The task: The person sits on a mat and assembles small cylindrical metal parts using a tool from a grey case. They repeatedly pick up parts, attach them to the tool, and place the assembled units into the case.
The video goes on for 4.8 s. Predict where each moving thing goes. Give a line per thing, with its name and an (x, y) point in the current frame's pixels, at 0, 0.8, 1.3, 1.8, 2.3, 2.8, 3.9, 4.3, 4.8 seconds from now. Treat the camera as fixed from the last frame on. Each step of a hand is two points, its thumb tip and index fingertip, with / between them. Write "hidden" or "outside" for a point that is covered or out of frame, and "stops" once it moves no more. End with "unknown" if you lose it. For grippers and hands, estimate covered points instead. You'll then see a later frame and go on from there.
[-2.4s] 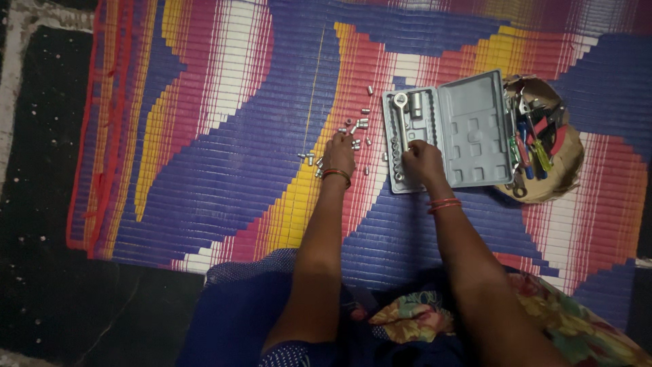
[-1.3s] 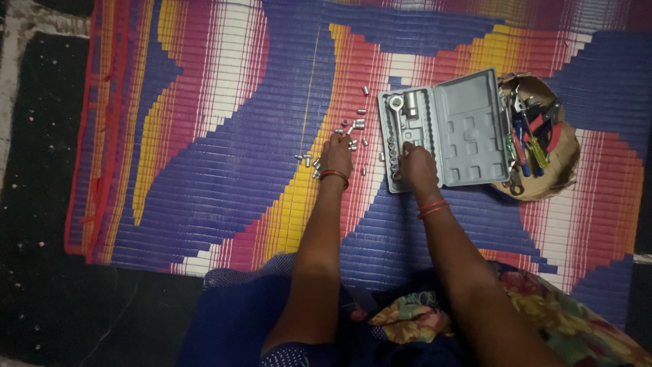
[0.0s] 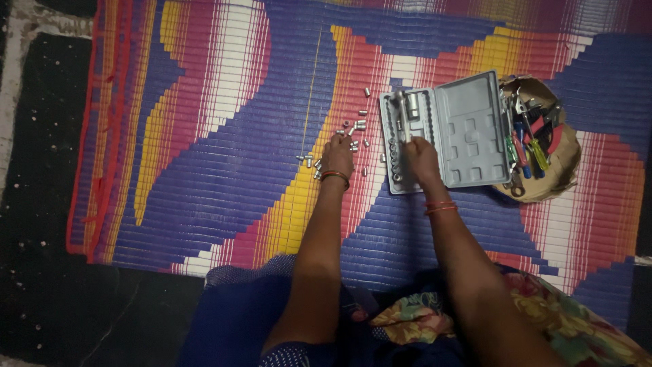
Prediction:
right hand: (411, 143)/(407, 144) (409, 144)/(398, 144) (404, 148)/(398, 152) (408, 152)/(411, 152) (402, 154)/(406, 155) (395, 156)/(402, 160) (400, 158)/(406, 155) stops

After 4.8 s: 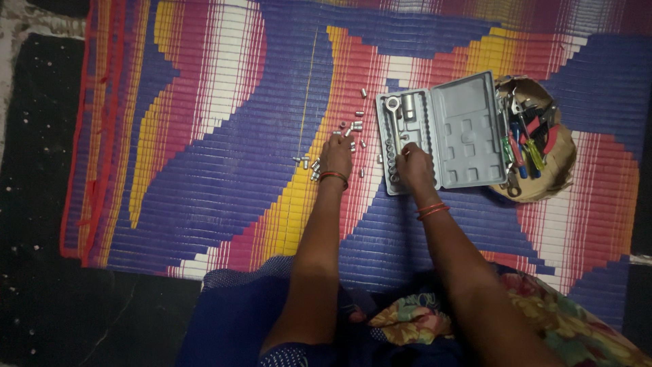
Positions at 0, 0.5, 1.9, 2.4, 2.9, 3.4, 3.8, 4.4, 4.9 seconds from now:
left hand: (348, 150)/(353, 140) (352, 150)/(355, 140) (353, 147)/(354, 142) (360, 142)/(361, 133) (385, 147)/(391, 135) (389, 151)/(394, 140) (384, 148)/(393, 127) stops
right hand: (399, 156)/(404, 153) (398, 156)/(402, 157) (399, 159)/(405, 161) (401, 158)/(404, 160) (401, 157)/(405, 160) (410, 145)/(410, 144) (404, 146)/(409, 143) (408, 144)/(411, 141) (408, 140)/(408, 139)

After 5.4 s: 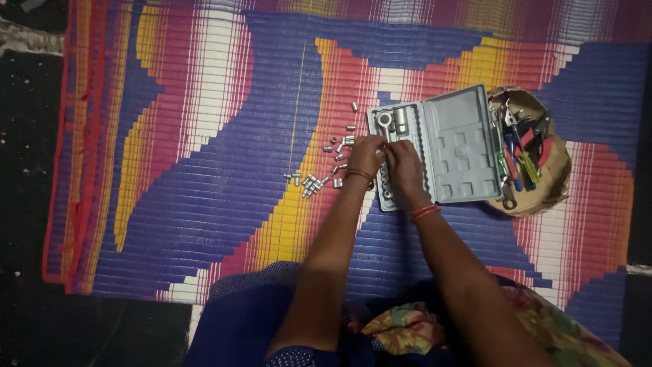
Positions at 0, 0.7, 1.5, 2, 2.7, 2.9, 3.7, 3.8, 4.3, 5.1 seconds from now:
small chrome socket: (334, 140) (334, 140) (334, 140) (342, 140) (352, 140) (366, 151) (382, 152) (377, 154) (405, 147) (389, 141)
left hand: (383, 153)/(385, 143) (383, 149)/(384, 145) (367, 137)/(371, 134) (333, 140)/(338, 133) (354, 143)/(353, 135) (365, 151)/(364, 139) (360, 149)/(366, 146) (362, 150)/(363, 147) (358, 143)/(360, 143) (347, 153)/(346, 152)
right hand: (387, 152)/(387, 147) (387, 153)/(392, 152) (389, 156)/(395, 148) (396, 153)/(398, 148) (383, 154)/(383, 151) (372, 151)/(370, 150) (384, 154)/(381, 149) (377, 157)/(376, 151) (403, 147)/(404, 145) (390, 144)/(391, 142)

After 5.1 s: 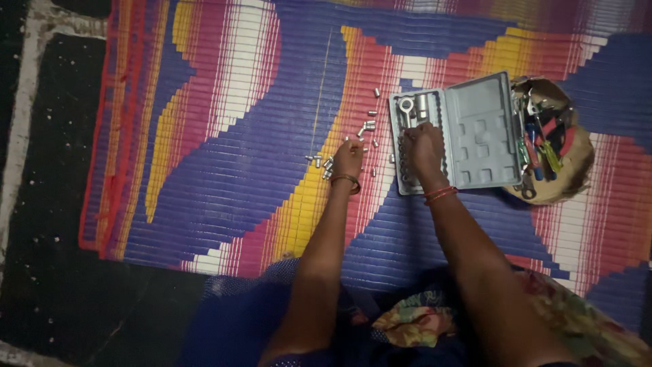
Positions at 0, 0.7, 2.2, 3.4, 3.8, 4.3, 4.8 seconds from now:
small chrome socket: hidden (362, 149) (378, 140) (407, 135) hidden hidden hidden
left hand: (361, 145)/(360, 144) (362, 150)/(361, 147) (379, 145)/(380, 135) (361, 158)/(360, 145) (356, 161)/(359, 146) (359, 166)/(359, 147) (359, 167)/(359, 148)
right hand: (406, 136)/(407, 134) (407, 141)/(402, 133) (385, 140)/(381, 141) (407, 135)/(410, 132) (402, 136)/(403, 131) (403, 136)/(400, 132) (406, 141)/(400, 130)

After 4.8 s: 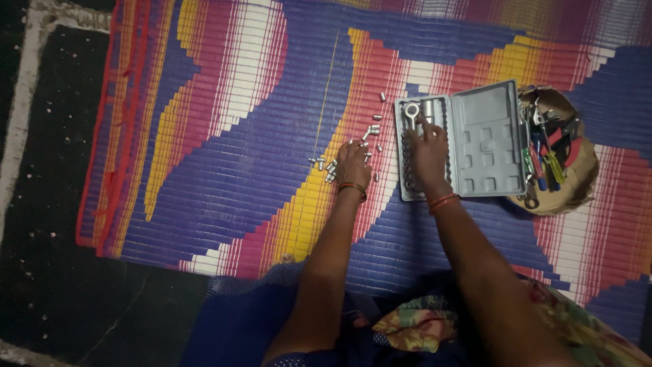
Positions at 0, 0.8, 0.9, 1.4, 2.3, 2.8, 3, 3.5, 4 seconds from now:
left hand: (365, 167)/(366, 148) (368, 168)/(366, 148) (368, 168)/(366, 148) (368, 170)/(366, 149) (353, 151)/(355, 137) (360, 157)/(360, 152) (361, 160)/(358, 150) (357, 167)/(362, 159) (373, 143)/(374, 141)
right hand: (414, 143)/(408, 131) (412, 154)/(405, 131) (412, 152)/(404, 130) (419, 154)/(409, 131) (412, 164)/(407, 139) (439, 172)/(437, 159) (436, 174)/(433, 162) (431, 178)/(430, 164) (429, 173)/(428, 165)

